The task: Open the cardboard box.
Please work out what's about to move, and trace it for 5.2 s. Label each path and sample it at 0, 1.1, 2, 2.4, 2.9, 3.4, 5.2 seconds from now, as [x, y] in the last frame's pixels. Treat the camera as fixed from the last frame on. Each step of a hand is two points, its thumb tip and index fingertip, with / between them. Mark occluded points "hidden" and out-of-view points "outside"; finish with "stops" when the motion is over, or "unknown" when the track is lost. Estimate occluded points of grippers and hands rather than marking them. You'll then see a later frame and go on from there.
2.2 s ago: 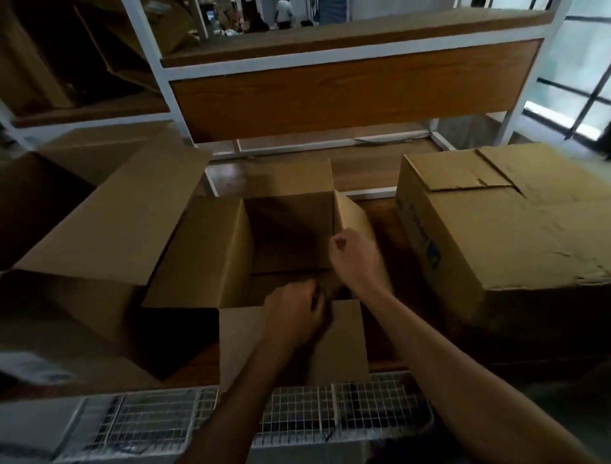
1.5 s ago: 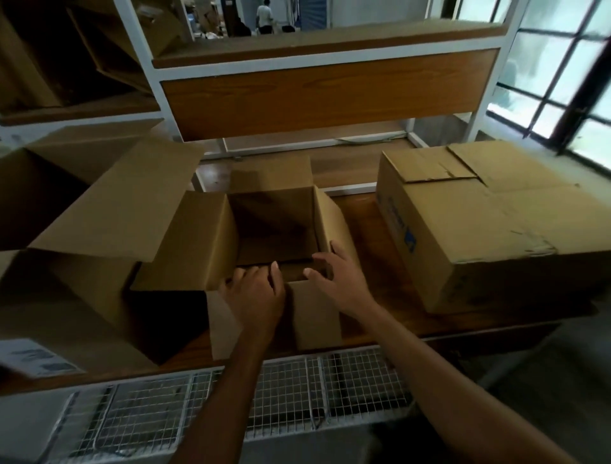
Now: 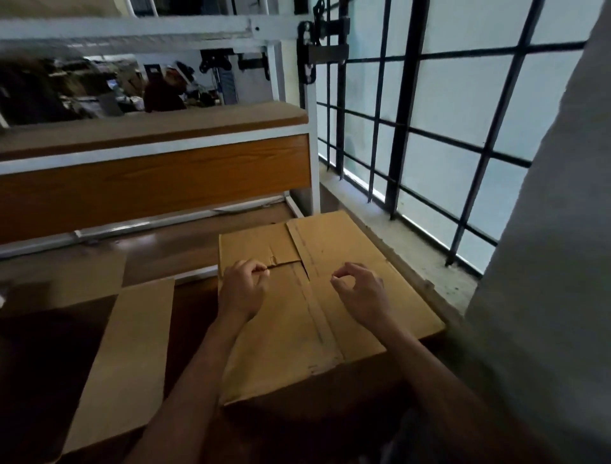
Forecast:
shallow cardboard box with blue logo: [320, 311] [308, 292] [330, 290] [329, 288] [335, 277] [321, 338] [352, 388]
left hand: [265, 272]/[266, 271] [242, 241]/[220, 247] [118, 213]/[166, 217] [184, 187]/[177, 203] [174, 218]/[143, 190] [193, 358]/[183, 337] [174, 403]/[201, 396]
right hand: [332, 278]/[331, 276] [346, 225]/[360, 239] [446, 206]/[461, 187] [452, 154]/[455, 167] [477, 189]/[487, 180] [427, 347]/[447, 310] outside/[213, 408]

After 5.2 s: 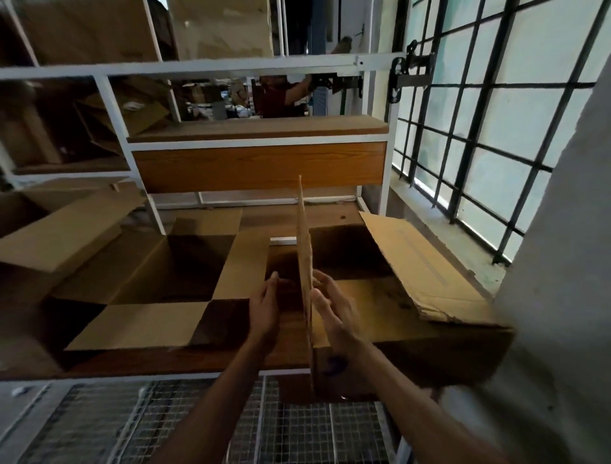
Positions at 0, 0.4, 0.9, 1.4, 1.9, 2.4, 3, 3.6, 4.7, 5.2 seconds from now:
shallow cardboard box with blue logo: [387, 301] [372, 292] [369, 297] [362, 294] [364, 296] [339, 303] [359, 305] [341, 305] [341, 320] [329, 343]
left hand: [279, 279]/[291, 285] [232, 268]/[241, 281] [280, 293]/[261, 308] [304, 273]/[293, 270] [298, 277]/[302, 259] [341, 299]/[336, 294] [342, 262]/[321, 265] [322, 265]/[308, 269] [315, 256]/[321, 266] [305, 386]/[309, 334]
right hand: [312, 289]/[306, 274] [290, 303]/[298, 283] [293, 307]/[305, 280] [284, 299]/[294, 275] [287, 301]/[290, 313] [342, 292]/[344, 278] [417, 295]/[432, 280] [396, 295]/[408, 283] [483, 270]/[448, 277] [438, 357]/[420, 356]

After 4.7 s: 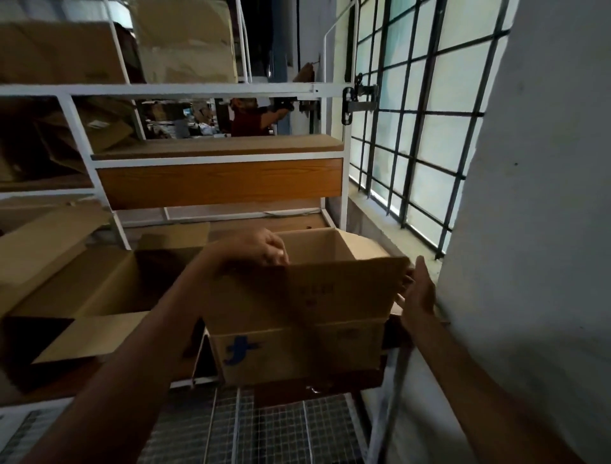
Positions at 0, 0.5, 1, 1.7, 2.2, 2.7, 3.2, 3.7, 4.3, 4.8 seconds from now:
shallow cardboard box with blue logo: [305, 306] [302, 322] [303, 299] [312, 293] [248, 336] stops
left hand: [281, 254]/[287, 262] [278, 373]/[280, 328] [273, 336]/[276, 324] [290, 331]/[286, 312] [182, 429]/[166, 398] outside outside unknown
right hand: [417, 258]/[393, 267] [387, 332]/[374, 334] [355, 343]/[349, 317] [357, 336]/[360, 317] [237, 425]/[250, 385] outside outside outside outside outside

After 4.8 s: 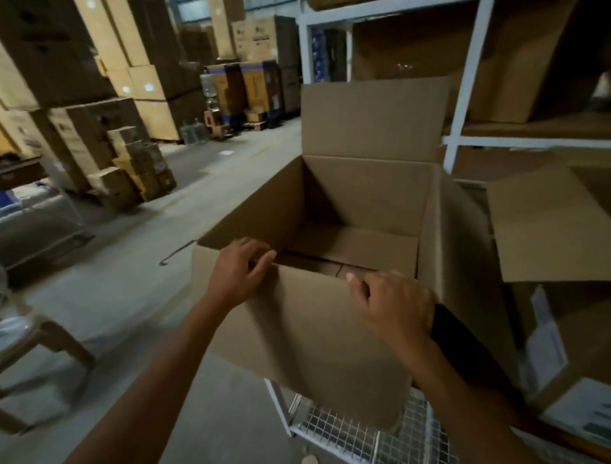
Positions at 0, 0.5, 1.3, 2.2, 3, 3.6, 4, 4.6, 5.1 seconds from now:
left hand: [270, 250]/[268, 257] [234, 251]/[235, 272] [272, 250]/[264, 268] unknown
right hand: [355, 273]/[371, 303] [324, 269]/[335, 302] [330, 272]/[340, 303] unknown

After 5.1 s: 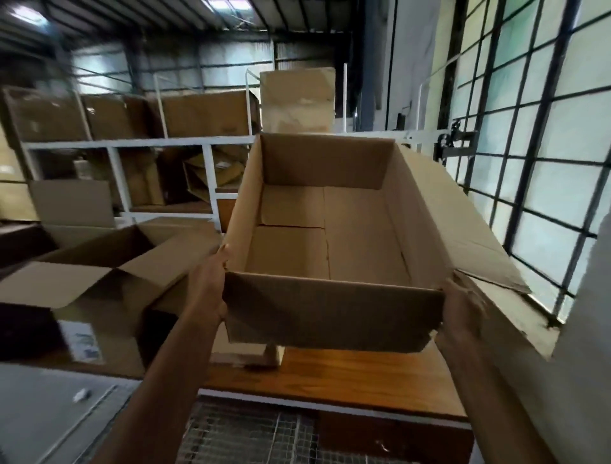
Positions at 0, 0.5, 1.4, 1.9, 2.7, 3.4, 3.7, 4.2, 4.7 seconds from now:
shallow cardboard box with blue logo: [334, 244] [181, 227] outside outside outside outside outside outside outside
left hand: [227, 244]/[227, 245] outside outside outside outside outside outside outside outside
right hand: [438, 281]/[430, 284] [294, 245]/[293, 247] outside outside outside outside outside outside outside

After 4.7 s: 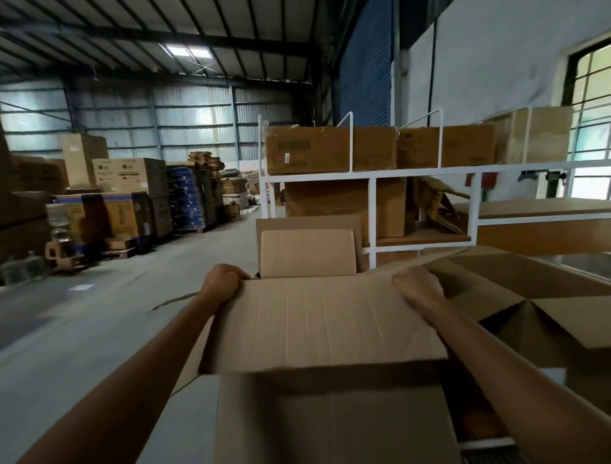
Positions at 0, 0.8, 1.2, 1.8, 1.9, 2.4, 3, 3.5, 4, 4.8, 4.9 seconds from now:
shallow cardboard box with blue logo: [320, 311] [314, 312] [316, 308] [322, 308] [322, 307] [314, 309] [298, 283] stops
left hand: [232, 277]/[251, 280] [248, 316]/[232, 331] [302, 325]/[297, 337] [318, 358]/[290, 364] [317, 354]/[290, 357] [348, 348]/[337, 359] [582, 443]/[560, 413] outside outside outside outside
right hand: [396, 275]/[397, 286] [386, 317]/[396, 321] [340, 330]/[350, 341] [329, 345]/[336, 356] [330, 342]/[339, 356] [350, 368]/[345, 345] outside outside outside outside outside

